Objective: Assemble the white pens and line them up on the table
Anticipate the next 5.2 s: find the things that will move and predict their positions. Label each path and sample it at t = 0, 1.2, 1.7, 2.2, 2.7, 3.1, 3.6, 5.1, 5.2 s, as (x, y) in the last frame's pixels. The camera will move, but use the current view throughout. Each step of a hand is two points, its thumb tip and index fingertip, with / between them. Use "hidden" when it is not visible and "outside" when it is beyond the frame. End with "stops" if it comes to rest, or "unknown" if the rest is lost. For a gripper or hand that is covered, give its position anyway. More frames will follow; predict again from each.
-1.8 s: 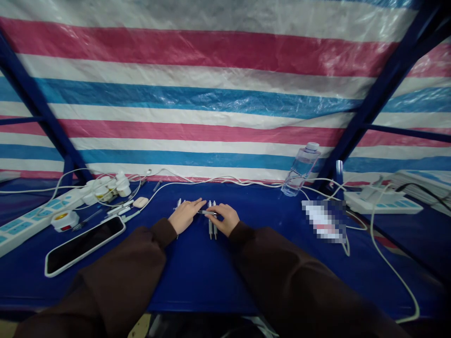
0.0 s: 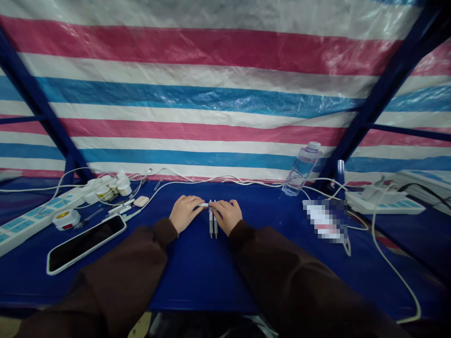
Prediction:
white pen: (204, 205) (195, 200) (196, 201) (193, 198) (196, 199) (202, 202) stops
grey pen tip with refill: hidden (218, 194) (218, 194) (213, 198) (213, 202) hidden hidden hidden hidden
left hand: (204, 206)/(205, 204) (199, 194)/(197, 194) (201, 196)/(198, 196) (199, 198)/(199, 196) (197, 198)/(199, 197) (201, 203)/(204, 203) stops
right hand: (213, 207)/(208, 205) (221, 199)/(221, 195) (222, 200)/(221, 195) (219, 202)/(216, 197) (217, 204)/(212, 200) (215, 208)/(209, 204) (213, 208)/(209, 206) (222, 197)/(223, 214) (221, 200)/(221, 208)

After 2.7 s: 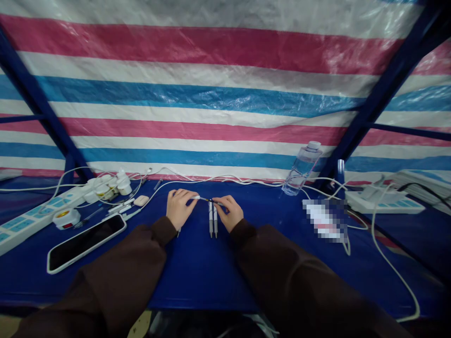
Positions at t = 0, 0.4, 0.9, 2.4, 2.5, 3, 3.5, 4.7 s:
white pen: (196, 198) (202, 202) (204, 205) (205, 203) (205, 202) (205, 204) (205, 204) (201, 199)
left hand: (197, 197)/(199, 197) (201, 202)/(204, 202) (203, 205)/(205, 204) (201, 203)/(203, 202) (201, 202)/(203, 202) (202, 203)/(203, 203) (202, 203)/(202, 203) (201, 195)/(198, 184)
right hand: (217, 204)/(212, 199) (215, 208)/(209, 203) (213, 208)/(209, 205) (222, 197)/(223, 213) (221, 199)/(221, 207) (220, 197)/(225, 215) (217, 200)/(223, 214) (212, 206)/(217, 221)

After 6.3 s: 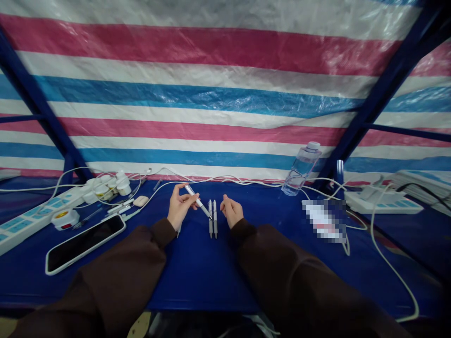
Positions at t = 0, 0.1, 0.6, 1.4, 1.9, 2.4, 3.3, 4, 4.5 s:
white pen: (199, 202) (199, 202) (200, 200) (202, 209) (204, 216) (204, 217) stops
left hand: (199, 194)/(189, 184) (198, 194)/(189, 182) (199, 194)/(189, 180) (200, 207)/(205, 205) (201, 216)/(206, 211) (201, 218)/(207, 213) (203, 222)/(209, 215) (203, 222)/(208, 215) (198, 211)/(206, 206)

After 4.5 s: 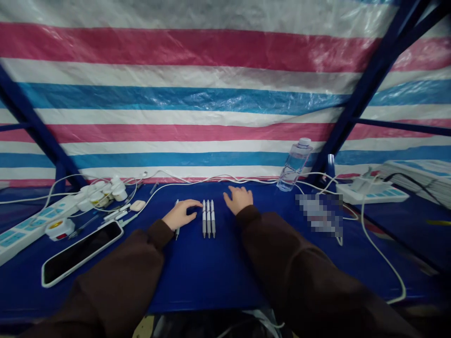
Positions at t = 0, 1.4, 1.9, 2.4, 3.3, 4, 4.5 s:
white pen: (177, 206) (180, 213) (185, 198) (193, 210) (199, 207) stops
left hand: (196, 212)/(204, 207) (185, 209)/(178, 215) (186, 199)/(185, 199) (196, 210)/(198, 209) (195, 207)/(196, 207) stops
right hand: (226, 193)/(229, 188) (213, 205)/(212, 200) (219, 202)/(213, 197) (217, 206)/(208, 199) (212, 206)/(210, 200) (212, 205)/(211, 204) (212, 209)/(209, 197)

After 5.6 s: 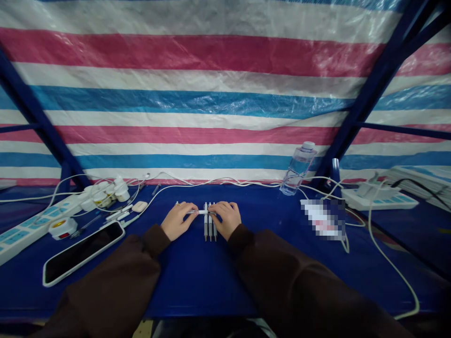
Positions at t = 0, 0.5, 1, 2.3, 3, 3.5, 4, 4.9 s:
white pen: (200, 211) (199, 209) (188, 202) (185, 199) (191, 206) (193, 207) stops
grey pen tip with refill: hidden hidden (220, 195) (218, 196) (216, 204) (216, 208) hidden hidden
left hand: (197, 212)/(199, 213) (196, 210)/(197, 211) (190, 203)/(190, 201) (189, 200)/(184, 198) (195, 208)/(192, 205) (194, 209)/(191, 206) stops
right hand: (212, 212)/(209, 212) (220, 210)/(211, 207) (220, 204)/(220, 195) (219, 205)/(219, 197) (221, 209)/(218, 205) (217, 209)/(212, 207) (212, 211)/(212, 210) (214, 205)/(213, 202)

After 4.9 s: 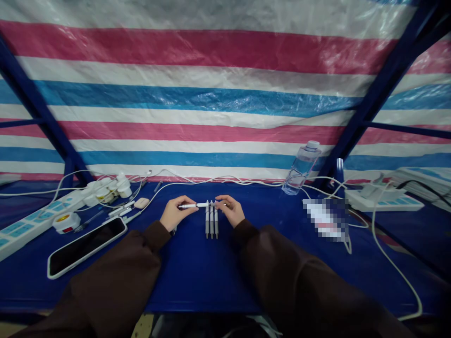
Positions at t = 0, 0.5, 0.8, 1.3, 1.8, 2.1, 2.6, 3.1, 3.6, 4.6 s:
left hand: (198, 208)/(195, 206) (197, 205)/(194, 204) (199, 208)/(196, 206) (199, 208)/(196, 207) (198, 209)/(196, 207) (199, 209)/(197, 206) (199, 208)/(196, 207) (198, 209)/(195, 207) (198, 208)/(195, 206) (190, 196)/(184, 186)
right hand: (216, 202)/(215, 200) (220, 197)/(220, 201) (222, 195)/(226, 208) (225, 200)/(229, 207) (221, 197)/(229, 207) (222, 195)/(231, 209) (223, 201)/(228, 208) unknown

